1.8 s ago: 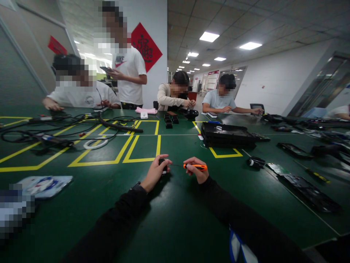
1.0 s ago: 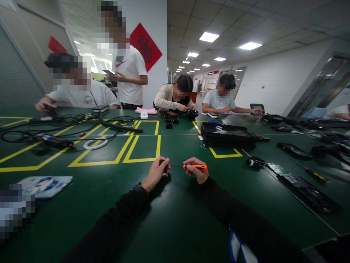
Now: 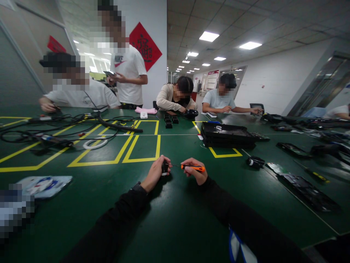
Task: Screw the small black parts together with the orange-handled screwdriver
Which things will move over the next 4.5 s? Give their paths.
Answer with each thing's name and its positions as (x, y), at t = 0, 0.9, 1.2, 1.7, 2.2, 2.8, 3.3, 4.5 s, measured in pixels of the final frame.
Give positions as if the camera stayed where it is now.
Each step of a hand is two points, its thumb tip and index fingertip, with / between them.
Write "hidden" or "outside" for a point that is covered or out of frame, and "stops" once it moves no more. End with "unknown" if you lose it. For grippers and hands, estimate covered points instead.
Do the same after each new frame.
left hand: (165, 157)/(170, 162) (165, 157)/(171, 162) (164, 157)/(170, 162) (164, 157)/(170, 160) (165, 157)/(171, 162) (167, 157)/(171, 162) (170, 160)/(171, 161) (171, 161)/(171, 162)
right hand: (186, 168)/(183, 165) (188, 166)/(184, 164) (186, 169)/(184, 165) (186, 170)/(183, 167) (186, 170)/(184, 169) (189, 162)/(185, 163) (189, 161)/(185, 162) (188, 164)/(186, 163)

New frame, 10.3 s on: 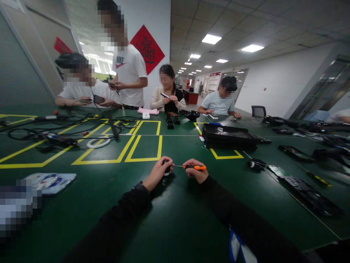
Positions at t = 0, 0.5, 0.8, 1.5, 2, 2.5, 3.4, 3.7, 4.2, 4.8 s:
right hand: (187, 169)/(185, 166) (188, 167)/(188, 165) (187, 171)/(186, 169) (187, 169)/(184, 168) (189, 164)/(185, 163) (190, 165)/(185, 164) (190, 165)/(187, 162) (186, 172)/(186, 169) (188, 166)/(189, 165) (190, 162)/(190, 164)

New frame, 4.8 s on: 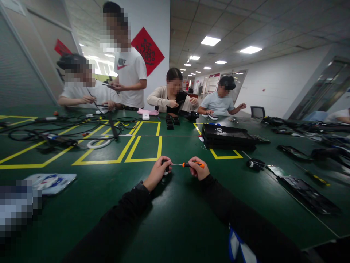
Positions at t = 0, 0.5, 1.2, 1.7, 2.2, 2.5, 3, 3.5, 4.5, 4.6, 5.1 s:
right hand: (190, 162)/(190, 164) (187, 166)/(183, 161) (190, 161)/(185, 161) (188, 167)/(186, 166) (187, 169)/(186, 166) (190, 162)/(185, 162) (186, 170)/(184, 166) (186, 170)/(185, 165) (188, 163)/(185, 164) stops

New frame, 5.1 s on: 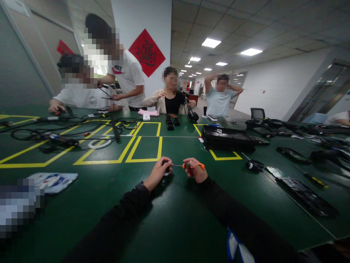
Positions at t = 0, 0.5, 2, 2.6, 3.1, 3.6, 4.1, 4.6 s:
orange-handled screwdriver: (190, 166) (189, 166) (190, 168) (192, 166) (193, 164) (188, 168) (185, 171) (182, 170)
small black part with white label: (167, 169) (165, 168) (166, 169) (166, 170) (167, 170) (174, 170) (174, 172) (171, 166)
left hand: (171, 161)/(171, 162) (165, 158)/(170, 161) (168, 159)/(171, 164) (168, 159)/(171, 164) (172, 162)/(172, 163) (176, 173)/(180, 170) (176, 176)/(179, 171) (169, 159)/(172, 155)
right hand: (190, 163)/(185, 162) (187, 167)/(184, 164) (188, 169)/(187, 167) (190, 167)/(189, 165) (192, 164)/(191, 163) (184, 171)/(183, 166) (181, 180)/(180, 170) (179, 177)/(180, 165)

